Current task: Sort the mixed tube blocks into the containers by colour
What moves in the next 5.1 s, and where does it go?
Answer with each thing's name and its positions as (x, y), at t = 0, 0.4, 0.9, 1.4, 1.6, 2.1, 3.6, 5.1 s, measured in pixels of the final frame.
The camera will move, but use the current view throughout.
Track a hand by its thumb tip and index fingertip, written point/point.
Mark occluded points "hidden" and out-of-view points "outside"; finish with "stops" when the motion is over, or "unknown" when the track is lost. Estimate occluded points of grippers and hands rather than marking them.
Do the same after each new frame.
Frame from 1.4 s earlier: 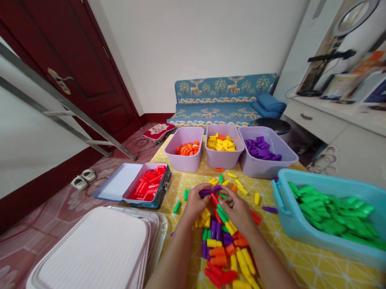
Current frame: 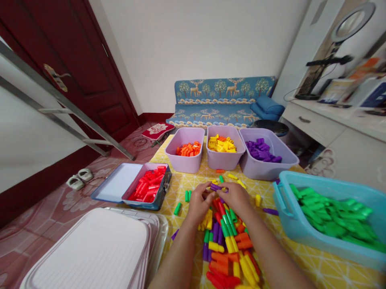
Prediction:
purple tube block: (215, 187) (213, 192) (221, 192) hidden hidden hidden hidden hidden
purple tube block: (270, 211) (270, 211) (270, 211) (270, 211) (270, 211) (270, 211) (250, 202) hidden
pile of mixed tube blocks: (226, 234) (226, 234) (226, 234) (226, 234) (226, 234) (226, 234) (227, 231) (223, 225)
left hand: (212, 194)/(212, 183) (210, 189)/(214, 186) (211, 189)/(214, 189) (210, 190)/(213, 188) (208, 189)/(212, 188) (207, 189)/(212, 187) (208, 193)/(213, 185) (221, 247)/(205, 213)
right hand: (219, 191)/(217, 188) (217, 199)/(217, 197) (224, 199)/(219, 191) (246, 166)/(247, 158) (227, 175)/(222, 169) (225, 173)/(221, 170) (255, 193)/(249, 187) (227, 230)/(231, 204)

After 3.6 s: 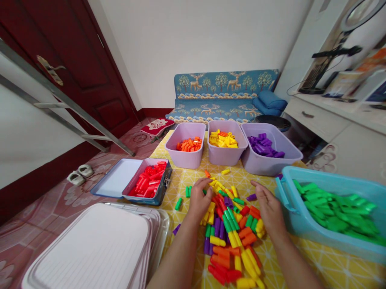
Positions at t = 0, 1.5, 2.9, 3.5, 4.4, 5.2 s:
green tube block: hidden hidden (230, 195) (221, 202) (225, 197) (225, 195)
green tube block: hidden hidden (209, 186) (223, 193) (229, 192) (221, 195)
left hand: (210, 189)/(214, 181) (222, 242)/(206, 208) (213, 189)/(210, 186) (223, 198)/(222, 183) (229, 203)/(226, 186) (225, 199)/(224, 186)
right hand: (257, 189)/(251, 182) (229, 225)/(232, 199) (235, 199)/(234, 194) (228, 201)/(227, 188) (231, 201)/(233, 192) (227, 203)/(226, 189)

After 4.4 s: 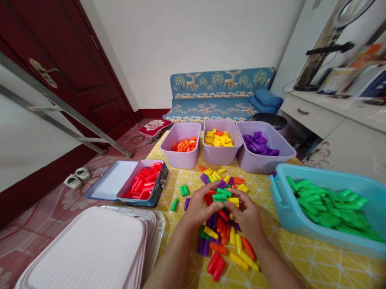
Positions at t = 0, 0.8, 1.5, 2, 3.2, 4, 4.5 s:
green tube block: (220, 197) (220, 194) (255, 175) hidden hidden hidden hidden
green tube block: (223, 191) (216, 195) (209, 191) (211, 192) hidden hidden hidden
left hand: (223, 202)/(221, 185) (219, 199)/(219, 186) (205, 187)/(208, 184) (207, 188)/(210, 184) (207, 189)/(205, 177) (206, 187)/(202, 177) (207, 193)/(207, 177)
right hand: (226, 200)/(228, 191) (221, 202)/(221, 188) (258, 183)/(259, 173) (319, 183)/(302, 173) (264, 182)/(251, 173) (216, 209)/(213, 187) (217, 200)/(223, 177)

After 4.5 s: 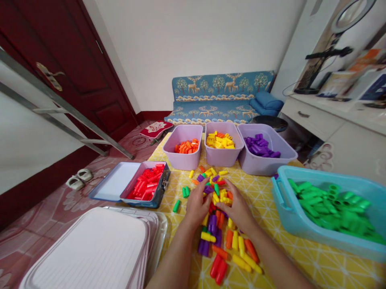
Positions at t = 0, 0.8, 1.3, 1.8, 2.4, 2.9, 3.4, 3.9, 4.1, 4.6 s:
left hand: (210, 195)/(209, 179) (211, 194)/(210, 193) (224, 205)/(222, 185) (214, 191)/(208, 179) (206, 186)/(204, 183) (206, 186)/(203, 183) (206, 185)/(203, 183) (200, 185)/(201, 180) (201, 186)/(203, 181) (204, 188)/(204, 179)
right hand: (220, 202)/(225, 179) (224, 203)/(223, 190) (224, 204)/(221, 185) (225, 197)/(223, 187) (229, 196)/(228, 192) (222, 199)/(221, 193) (223, 199)/(222, 198) (230, 188)/(227, 186) (220, 181)/(215, 172) (213, 188)/(207, 182)

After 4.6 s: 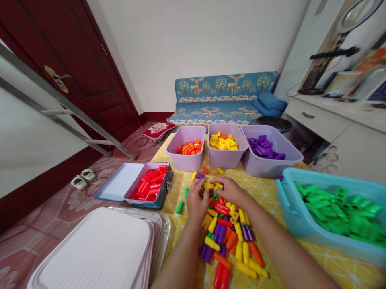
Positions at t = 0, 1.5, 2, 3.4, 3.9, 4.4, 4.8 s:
orange tube block: hidden hidden hidden (217, 192) (221, 194) (228, 191) (227, 191)
left hand: (207, 189)/(207, 180) (207, 193)/(214, 188) (207, 193)/(214, 188) (219, 195)/(217, 194) (220, 197)/(219, 198) (211, 183)/(211, 173) (219, 180)/(214, 172)
right hand: (217, 190)/(210, 184) (225, 189)/(222, 184) (221, 177)/(216, 170) (223, 200)/(223, 184) (224, 196)/(223, 191) (231, 190)/(229, 189) (231, 191)/(229, 189)

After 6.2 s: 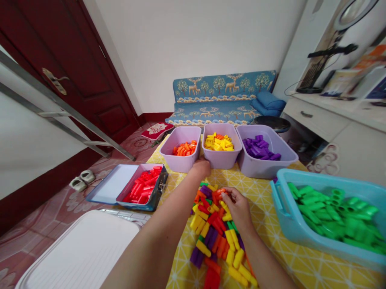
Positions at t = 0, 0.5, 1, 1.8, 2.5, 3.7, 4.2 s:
orange tube block: (220, 193) (220, 194) (221, 192) (197, 153) hidden hidden hidden
yellow tube block: hidden hidden hidden hidden (217, 195) (215, 199) (229, 150)
left hand: (207, 172)/(207, 169) (209, 191)/(211, 190) (208, 195)/(213, 182) (203, 195)/(209, 195) (209, 195)/(213, 190) (209, 190)/(211, 182) (208, 188)/(212, 187)
right hand: (223, 193)/(223, 191) (222, 193)/(222, 191) (224, 192)/(224, 188) (206, 165)/(204, 153) (223, 205)/(215, 187) (217, 195)/(217, 190) (232, 148)/(237, 141)

